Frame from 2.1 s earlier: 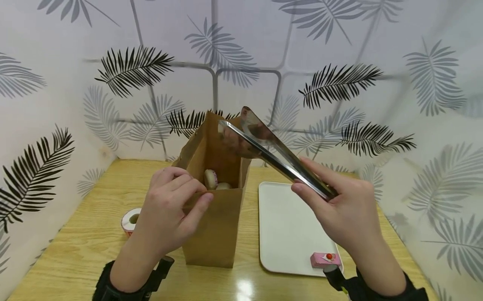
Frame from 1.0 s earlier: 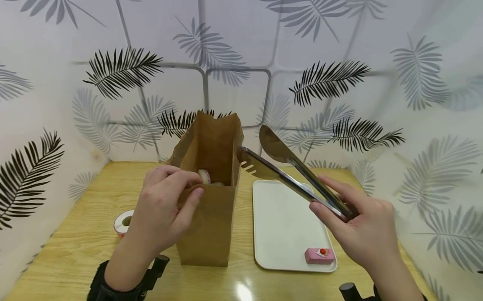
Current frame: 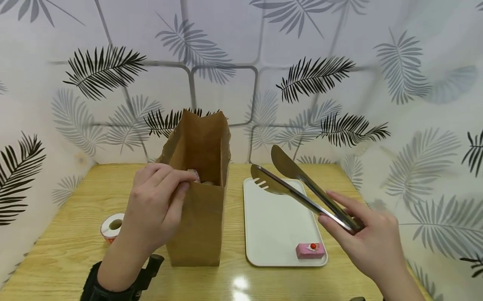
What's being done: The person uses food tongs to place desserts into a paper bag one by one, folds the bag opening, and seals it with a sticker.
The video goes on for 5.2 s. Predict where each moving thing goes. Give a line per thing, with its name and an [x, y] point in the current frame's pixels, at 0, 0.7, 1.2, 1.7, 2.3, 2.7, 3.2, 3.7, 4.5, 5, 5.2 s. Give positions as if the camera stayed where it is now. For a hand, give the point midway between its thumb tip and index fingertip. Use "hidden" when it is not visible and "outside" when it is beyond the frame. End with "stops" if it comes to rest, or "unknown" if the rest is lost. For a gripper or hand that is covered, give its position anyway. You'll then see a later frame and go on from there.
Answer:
metal food tongs: [305, 191] [308, 204] [313, 216] [315, 229] [315, 239] [319, 244] [325, 251] [326, 252] [329, 239] [325, 223] [322, 216]
pink cake slice: [310, 250] [310, 250] [310, 250] [310, 250] [310, 250] [310, 250] [310, 250] [311, 248] [313, 238] [309, 222] [306, 215]
right hand: [318, 204] [319, 214] [324, 224] [326, 235] [325, 244] [328, 248] [334, 254] [336, 254] [336, 244] [333, 230] [332, 224]

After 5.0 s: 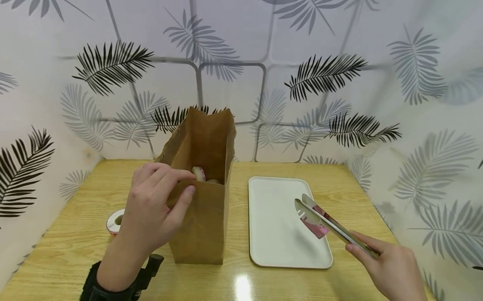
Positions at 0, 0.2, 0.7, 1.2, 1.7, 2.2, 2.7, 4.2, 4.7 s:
metal food tongs: [332, 225] [329, 218] [322, 200] [314, 184] [304, 168] [291, 158] [268, 150] [261, 152] [279, 159]
pink cake slice: [315, 223] [313, 217] [303, 198] [294, 181] [282, 166] [268, 158] [242, 149] hidden hidden
right hand: [341, 232] [339, 226] [333, 210] [326, 197] [317, 183] [307, 175] [285, 166] [278, 168] [293, 173]

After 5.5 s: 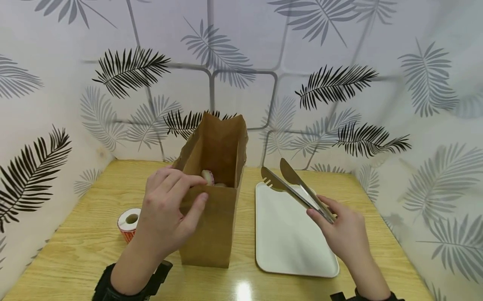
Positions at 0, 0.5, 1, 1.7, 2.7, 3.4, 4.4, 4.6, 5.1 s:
metal food tongs: [300, 191] [303, 205] [307, 214] [311, 219] [297, 225] stops
brown paper bag: [211, 193] [212, 193] [212, 193] [216, 193] [217, 194] [218, 195] [216, 206] [216, 208] [211, 212]
left hand: [209, 186] [210, 186] [210, 186] [214, 180] [217, 177] [223, 182] [217, 189] [212, 191] [190, 192]
right hand: [307, 199] [306, 210] [306, 218] [307, 222] [297, 220] [231, 165] [227, 175] [228, 175] [238, 171]

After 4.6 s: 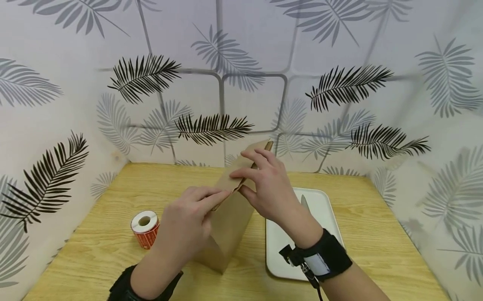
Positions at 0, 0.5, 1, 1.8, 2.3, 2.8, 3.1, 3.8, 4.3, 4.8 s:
brown paper bag: [226, 212] [221, 216] [216, 216] [216, 212] [216, 215] [217, 216] [218, 216] [215, 216] stops
left hand: [221, 194] [200, 195] [181, 184] [174, 171] [174, 183] [188, 195] [211, 194] [265, 188] [266, 191] [255, 191]
right hand: [238, 178] [247, 174] [251, 170] [261, 174] [267, 178] [266, 183] [267, 188] [268, 194] stops

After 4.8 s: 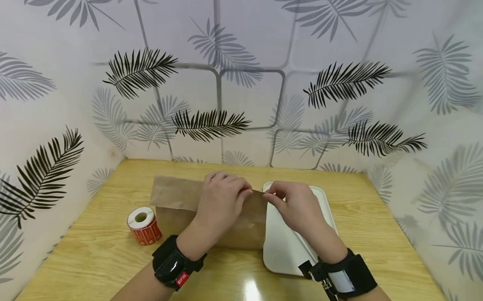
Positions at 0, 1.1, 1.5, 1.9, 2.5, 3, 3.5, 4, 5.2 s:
left hand: [252, 188] [236, 184] [231, 184] [220, 181] [207, 181] [194, 179] [178, 176] [168, 183] [164, 216]

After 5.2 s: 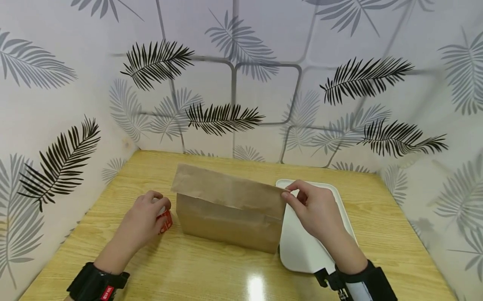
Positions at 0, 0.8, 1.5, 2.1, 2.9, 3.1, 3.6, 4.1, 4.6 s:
roll of red stickers: [161, 219] [167, 234] [161, 234] [158, 234] [157, 234] [156, 234] [157, 234] [158, 232] [162, 229]
red sticker: hidden hidden hidden hidden hidden hidden [174, 250] [179, 245] [190, 243]
left hand: [176, 208] [183, 227] [182, 230] [179, 231] [179, 234] [178, 233] [178, 238] [179, 235] [183, 225]
right hand: [281, 191] [275, 185] [210, 232] [189, 233] [183, 231] [183, 232] [182, 234] [189, 236] [196, 236]

